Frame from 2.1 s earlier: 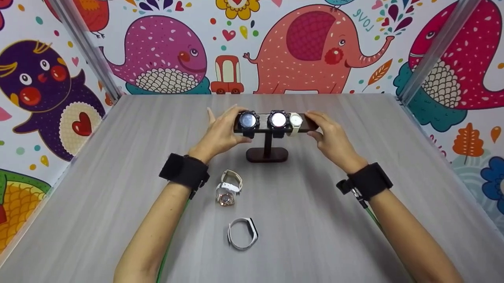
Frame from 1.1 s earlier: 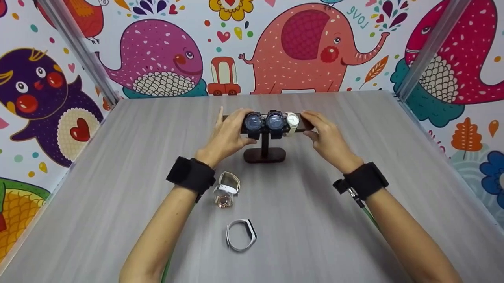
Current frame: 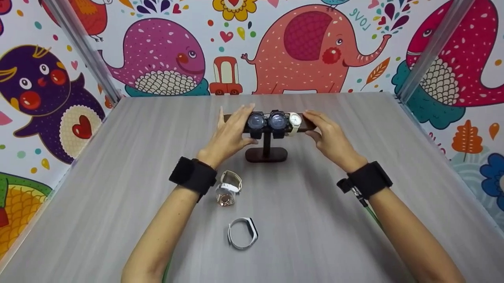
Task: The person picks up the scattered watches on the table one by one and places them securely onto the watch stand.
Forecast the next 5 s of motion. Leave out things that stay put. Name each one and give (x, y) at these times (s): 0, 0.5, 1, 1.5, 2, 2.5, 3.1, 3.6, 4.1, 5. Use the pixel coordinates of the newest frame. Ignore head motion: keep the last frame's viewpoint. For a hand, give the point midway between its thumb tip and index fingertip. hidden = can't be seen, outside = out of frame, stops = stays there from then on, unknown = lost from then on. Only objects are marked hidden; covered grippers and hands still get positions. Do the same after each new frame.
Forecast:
white-strap watch with white dial: (226, 196) (226, 196) (226, 196) (234, 192) (254, 175) (270, 177) (272, 180) (276, 177) (275, 176) (299, 145)
left hand: (255, 128) (243, 148) (234, 191) (232, 183) (248, 164) (264, 155) (273, 163) (276, 167) (276, 169) (249, 151)
right hand: (305, 125) (301, 137) (272, 180) (243, 202) (258, 187) (268, 180) (271, 185) (274, 180) (273, 180) (299, 150)

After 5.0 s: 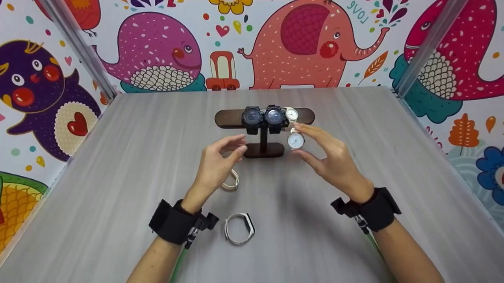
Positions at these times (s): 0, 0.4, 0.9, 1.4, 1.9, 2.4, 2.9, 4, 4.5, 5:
white-strap watch with white dial: (295, 140) (305, 129) (327, 112) (321, 111) (315, 113) (313, 114) (311, 114) (307, 114) stops
left hand: (245, 146) (234, 136) (223, 122) (227, 121) (223, 121) (223, 122) (224, 124) (225, 126) (224, 125) (215, 124)
right hand: (295, 145) (304, 133) (325, 116) (319, 115) (314, 116) (312, 118) (308, 118) (303, 118) stops

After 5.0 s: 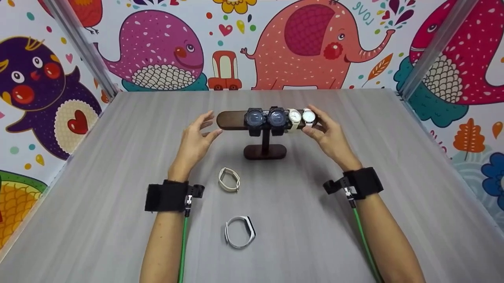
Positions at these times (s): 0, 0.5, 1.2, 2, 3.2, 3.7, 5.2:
beige-strap watch with cream dial: (228, 180) (228, 180) (230, 180) (246, 179) (251, 179) (257, 173) (264, 143)
left hand: (217, 125) (219, 148) (230, 184) (241, 184) (250, 168) (249, 164) (270, 145)
right hand: (306, 120) (315, 111) (250, 166) (242, 183) (246, 183) (249, 177) (265, 147)

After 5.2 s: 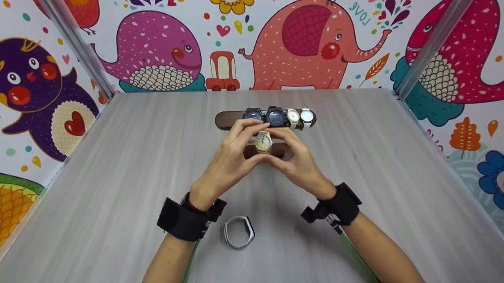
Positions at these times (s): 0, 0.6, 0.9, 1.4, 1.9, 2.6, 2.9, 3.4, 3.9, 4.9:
beige-strap watch with cream dial: (263, 142) (267, 143) (264, 140) (224, 123) (208, 118) (217, 119) (220, 119) (219, 119) (224, 118) (235, 119)
left hand: (269, 145) (272, 146) (267, 142) (228, 126) (213, 121) (220, 120) (221, 119) (217, 118) (224, 122) (235, 121)
right hand: (264, 147) (265, 147) (267, 142) (296, 120) (306, 116) (305, 119) stops

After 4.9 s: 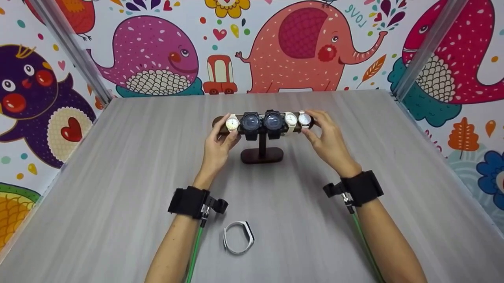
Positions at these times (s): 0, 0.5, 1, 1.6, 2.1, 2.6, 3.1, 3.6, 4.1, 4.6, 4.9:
fitness band with pale strap and black screen: (239, 237) (239, 237) (239, 237) (239, 237) (239, 237) (243, 234) (248, 220) (259, 179) (273, 163) (278, 160) (276, 160)
left hand: (233, 126) (229, 124) (201, 114) (249, 164) (248, 221) (245, 243) (246, 223) (259, 183) (274, 167) (280, 163) (280, 162)
right hand: (303, 123) (302, 124) (303, 121) (269, 151) (249, 199) (249, 233) (247, 219) (259, 180) (273, 168) (279, 161) (278, 161)

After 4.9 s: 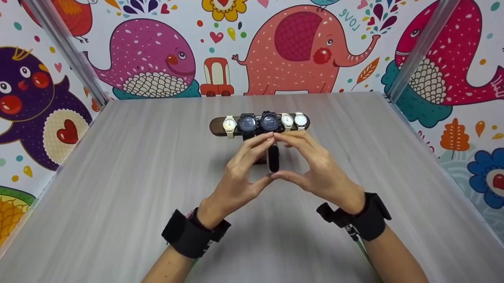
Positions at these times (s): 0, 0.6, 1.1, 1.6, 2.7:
fitness band with pale strap and black screen: (272, 158) (247, 140) (204, 127) (213, 128) (218, 125)
left hand: (276, 161) (250, 143) (209, 130) (215, 131) (219, 131)
right hand: (274, 159) (279, 146) (300, 126) (300, 129) (300, 131)

